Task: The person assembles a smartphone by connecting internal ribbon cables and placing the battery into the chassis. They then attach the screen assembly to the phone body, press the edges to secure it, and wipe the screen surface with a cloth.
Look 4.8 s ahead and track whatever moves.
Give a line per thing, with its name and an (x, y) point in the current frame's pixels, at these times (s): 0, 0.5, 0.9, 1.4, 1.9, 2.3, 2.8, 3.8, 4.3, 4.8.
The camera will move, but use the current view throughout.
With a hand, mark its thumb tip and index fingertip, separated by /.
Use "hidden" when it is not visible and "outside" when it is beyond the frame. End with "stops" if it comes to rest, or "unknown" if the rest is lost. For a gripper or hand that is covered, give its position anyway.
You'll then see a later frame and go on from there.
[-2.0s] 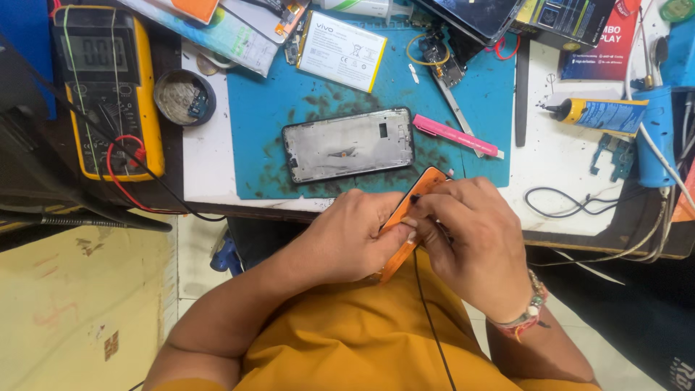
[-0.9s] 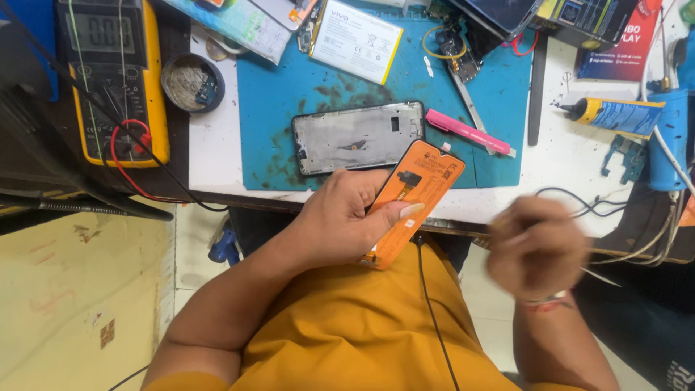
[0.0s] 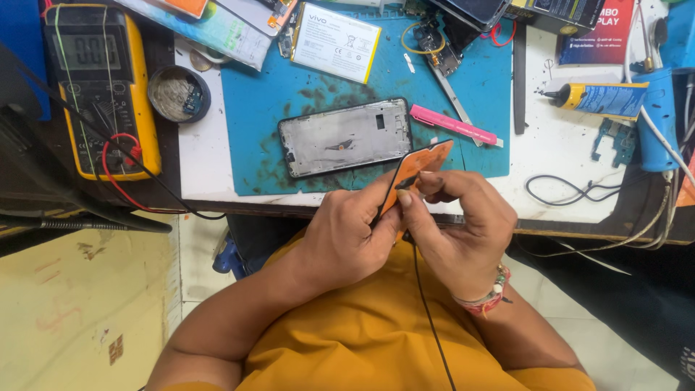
orange-backed phone screen: (413, 179) (416, 179) (417, 178) (424, 179) (393, 167) (374, 168) (405, 181) (432, 167) (429, 176) (585, 132)
small black connector cover: (407, 182) (406, 189) (405, 192) (455, 177) (507, 162) (551, 149) stops
left hand: (400, 206)/(417, 163) (398, 209)/(414, 161) (399, 208)/(415, 157) (403, 207)/(419, 162) (390, 181)/(402, 157) (364, 167)/(383, 155) (370, 181)/(378, 139) (393, 355)/(410, 318) (419, 195)/(422, 175) (315, 186)/(278, 114)
right hand: (408, 190)/(428, 176) (407, 196)/(422, 183) (408, 197)/(422, 183) (420, 198)/(447, 188) (475, 213)/(515, 223) (548, 155)/(555, 153) (475, 196)/(393, 185) (490, 195)/(412, 166) (499, 202)/(427, 177) (623, 199)/(560, 139)

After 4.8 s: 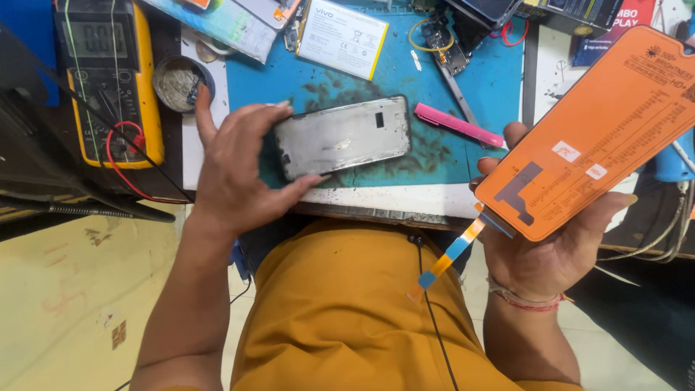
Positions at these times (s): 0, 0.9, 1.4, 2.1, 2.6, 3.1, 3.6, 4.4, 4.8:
orange-backed phone screen: (592, 133) (531, 145) (519, 163) (534, 159) (361, 169) (348, 155) (346, 156) hidden hidden
smartphone chassis: (342, 138) (304, 130) (279, 129) (334, 158) (336, 172) (334, 161) (344, 155) (332, 161) (349, 157)
left hand: (321, 182)/(286, 108) (221, 138)/(302, 50) (218, 164)/(285, 48) (362, 234)/(343, 103) (336, 245)/(363, 113) (319, 124)/(347, 86) (296, 117)/(322, 79) (351, 154)/(365, 103) (352, 157)/(355, 128)
right hand: (628, 201)/(566, 140) (486, 215)/(520, 146) (472, 234)/(535, 158) (449, 224)/(496, 139) (369, 236)/(396, 167) (364, 209)/(409, 149) (401, 205)/(387, 193) (400, 206)/(384, 184) (395, 205)/(381, 191)

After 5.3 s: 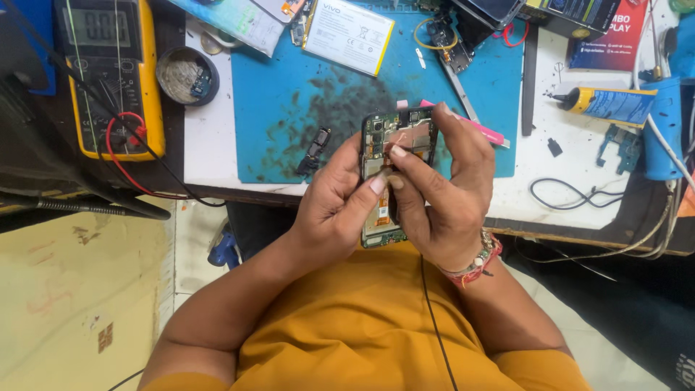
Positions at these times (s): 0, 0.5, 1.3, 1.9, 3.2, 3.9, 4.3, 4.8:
smartphone chassis: (393, 176) (402, 184) (403, 185) (405, 185) (404, 186) (406, 185) (373, 182) (215, 166)
left hand: (380, 181)/(393, 127) (380, 189)/(406, 137) (383, 191)/(407, 139) (392, 182)/(409, 141) (392, 180)/(403, 139) (390, 195)/(396, 139) (349, 171)/(370, 145) (174, 133)/(195, 123)
right hand: (397, 174)/(402, 152) (402, 168)/(419, 169) (396, 164)/(415, 164) (397, 161)/(414, 158) (408, 167)/(451, 127) (406, 166)/(454, 123) (437, 152)/(451, 117) (324, 177)/(322, 139)

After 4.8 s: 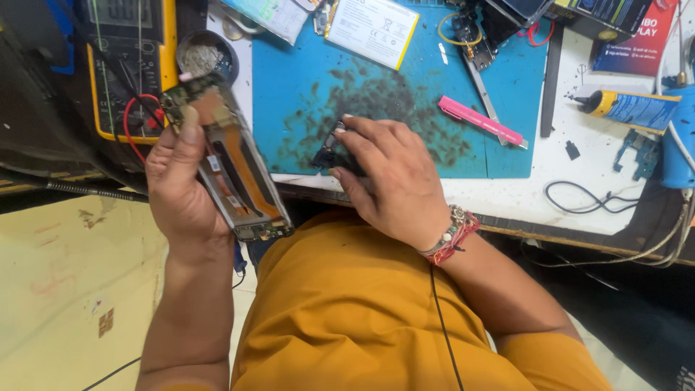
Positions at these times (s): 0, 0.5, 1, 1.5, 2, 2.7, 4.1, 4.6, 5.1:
smartphone chassis: (227, 157) (254, 162) (300, 155) (313, 141) (338, 157) (370, 185) (354, 163) (364, 185) (371, 194)
white Vivo battery: (371, 29) (371, 25) (391, 28) (325, 159) (349, 179) (378, 209) (370, 182) hidden hidden
black loudspeaker module: (330, 144) (379, 100) (370, 105) stops
left hand: (186, 122)/(209, 112) (175, 161)/(269, 116) (172, 133)/(321, 97) (203, 134)/(322, 84) (353, 157)/(354, 91) (386, 192)/(388, 135) (299, 153)/(333, 96) (350, 176)/(353, 156) (360, 174)/(367, 171)
right hand: (339, 171)/(339, 133) (381, 87)/(388, 58) (397, 65)/(445, 31) (341, 200)/(376, 155) (388, 177)/(405, 144) (382, 158)/(395, 123) (375, 224)/(400, 165) (389, 225)/(396, 213) (402, 210)/(397, 204)

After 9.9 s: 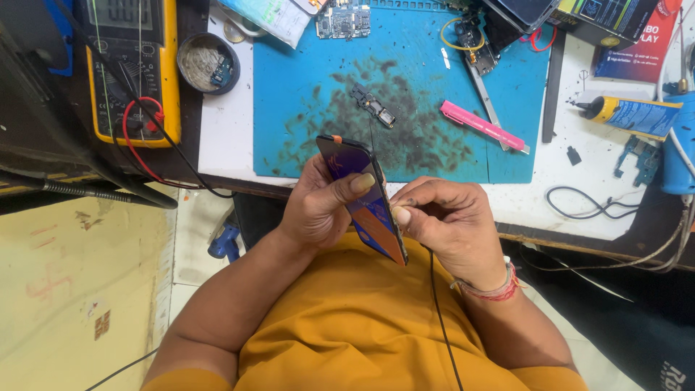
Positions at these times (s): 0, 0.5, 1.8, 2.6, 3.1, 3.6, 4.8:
orange-backed phone screen: (364, 199) (360, 161) hidden hidden hidden hidden hidden
smartphone chassis: (371, 199) (360, 161) (285, 147) (297, 148) (294, 144) (284, 143) (279, 152)
black loudspeaker module: (374, 106) (374, 106) (377, 104) (399, 163) (419, 171) (369, 190) (371, 199)
left hand: (364, 179)/(364, 172) (341, 139)/(351, 125) (308, 159)/(317, 89) (320, 158)/(330, 89) (323, 155)/(325, 84) (316, 156)/(307, 78) (315, 165)/(293, 87)
right hand: (400, 214)/(400, 212) (392, 204)/(385, 186) (386, 119)/(391, 96) (407, 177)/(408, 167) (411, 181)/(417, 166) (383, 211)/(375, 195) (389, 199)/(393, 184)

